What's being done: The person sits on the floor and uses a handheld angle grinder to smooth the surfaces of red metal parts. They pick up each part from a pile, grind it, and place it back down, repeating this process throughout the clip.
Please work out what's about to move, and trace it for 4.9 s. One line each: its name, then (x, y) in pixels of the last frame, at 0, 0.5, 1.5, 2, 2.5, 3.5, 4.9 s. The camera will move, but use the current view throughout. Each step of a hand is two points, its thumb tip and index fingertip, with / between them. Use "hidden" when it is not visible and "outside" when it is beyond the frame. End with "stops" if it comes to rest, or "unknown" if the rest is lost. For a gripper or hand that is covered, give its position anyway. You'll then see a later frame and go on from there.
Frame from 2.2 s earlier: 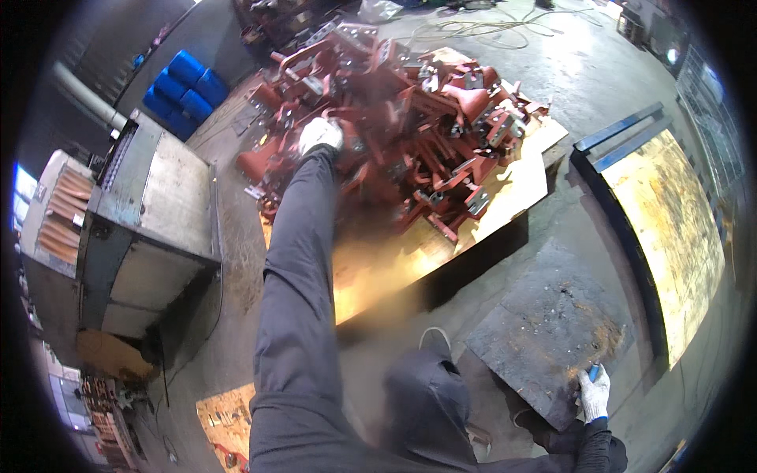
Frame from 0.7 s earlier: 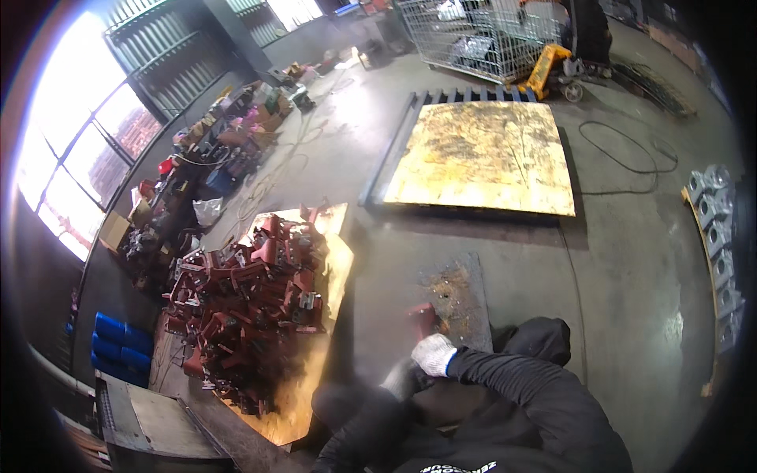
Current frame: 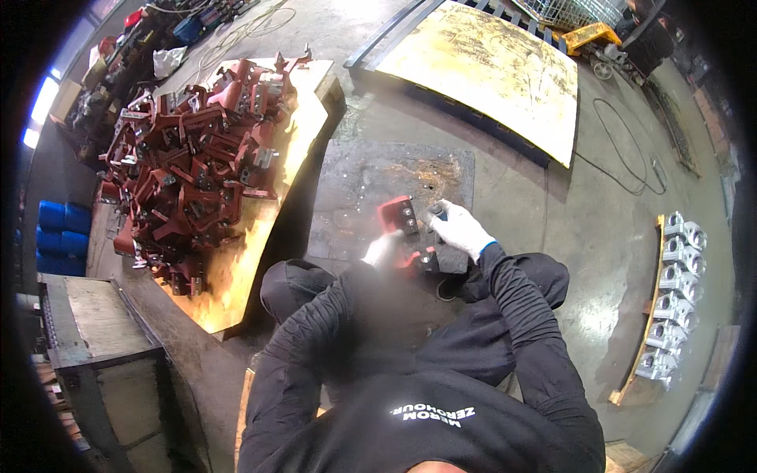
red U-shaped metal bracket: (402, 234) (411, 241) (422, 244) stops
small blue-handled hand tool: (439, 213) (431, 218) (439, 215) (449, 229) (436, 217) (432, 231) (440, 236)
left hand: (402, 229)/(411, 233) (410, 229)/(414, 245) (421, 235)/(423, 246) (421, 230)/(420, 246) (412, 227)/(421, 243) (415, 232)/(418, 245) (413, 230)/(420, 239)
right hand: (423, 219)/(427, 217) (426, 220)/(434, 212) (425, 216)/(434, 231) (440, 231)/(450, 228) (434, 221)/(445, 217) (431, 227)/(434, 235) (438, 232)/(444, 237)

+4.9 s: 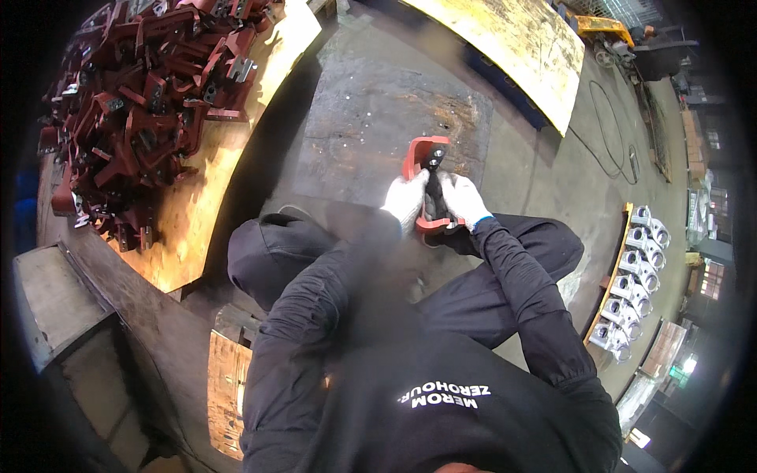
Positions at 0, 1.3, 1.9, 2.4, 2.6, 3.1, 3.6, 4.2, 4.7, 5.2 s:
red U-shaped metal bracket: (421, 184) (418, 176) (376, 156) (375, 154) (378, 155) (381, 160) (367, 152) (366, 123) (348, 118) (350, 116)
small blue-handled hand tool: (440, 181) (440, 179) (460, 192) (453, 180) (452, 180) (439, 200) (430, 196) (452, 187) (439, 175) (433, 177)
left hand: (419, 172)/(422, 182) (413, 162)/(422, 169) (376, 138)/(378, 142) (374, 139)/(378, 145) (377, 140)/(381, 145) (385, 146)/(388, 150) (368, 141)/(366, 146) (371, 101)/(379, 109) (363, 107)/(348, 131) (365, 108)/(349, 133)
right hand: (440, 176)/(442, 182) (433, 175)/(434, 182) (452, 193)/(454, 175) (447, 183)/(452, 169) (446, 183)/(456, 170) (434, 199)/(447, 192) (428, 194)/(430, 188) (448, 188)/(455, 175) (429, 176)/(437, 161) (425, 180)/(430, 162)

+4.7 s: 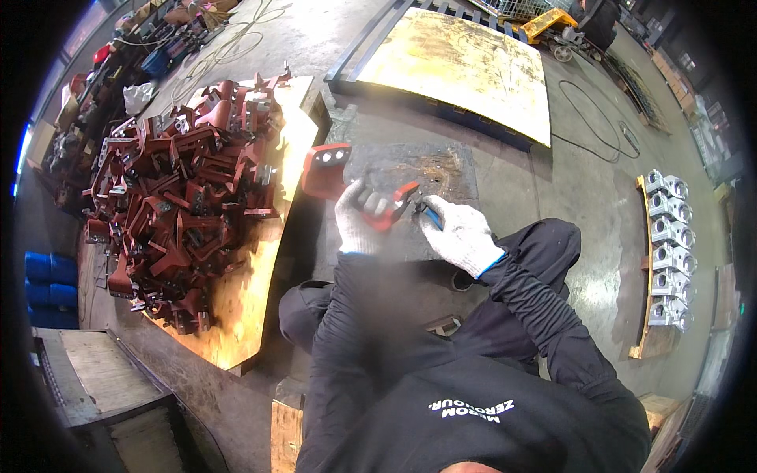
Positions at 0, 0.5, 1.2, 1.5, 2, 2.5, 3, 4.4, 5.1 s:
red U-shaped metal bracket: (354, 192) (355, 189) (360, 194) (361, 191) (401, 183) (417, 238) (424, 245) stops
small blue-handled hand tool: (431, 215) (429, 219) (441, 204) (446, 197) (454, 186) (453, 233) (439, 218) (434, 227) (438, 220)
left hand: (362, 181)/(356, 201) (364, 182)/(357, 202) (377, 190)/(372, 196) (385, 184)/(381, 192) (410, 189)/(397, 172) (396, 218)/(416, 210) (409, 222)/(421, 220) (414, 232)/(424, 243) (407, 231)/(414, 236)
right hand: (422, 218)/(427, 206) (423, 223)/(424, 209) (427, 238)/(434, 236) (453, 219)/(447, 212) (445, 165)/(440, 182) (440, 239)/(438, 235) (436, 222)/(439, 211) (428, 232)/(439, 228) (429, 225)/(437, 228)

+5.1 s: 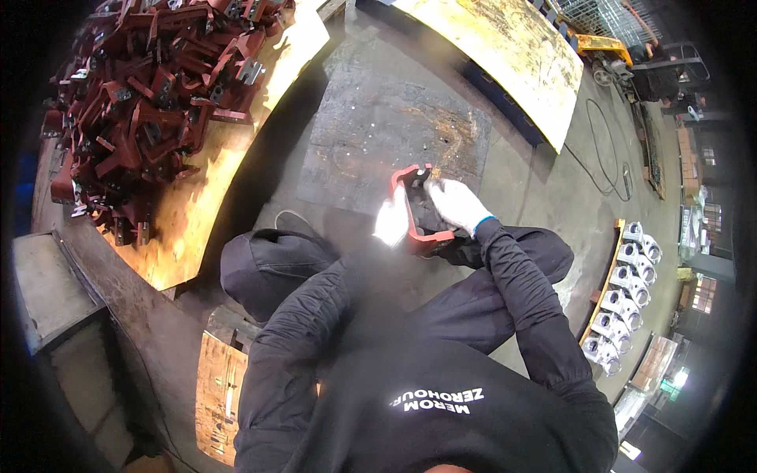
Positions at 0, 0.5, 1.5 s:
red U-shaped metal bracket: (412, 213) (410, 210) (426, 196)
small blue-handled hand tool: (435, 184) (443, 189) (459, 201)
left hand: (398, 186)/(401, 191) (400, 183)/(405, 188) (431, 197)/(428, 191)
right hand: (425, 187)/(430, 192) (408, 200)/(416, 205) (451, 179)/(446, 193)

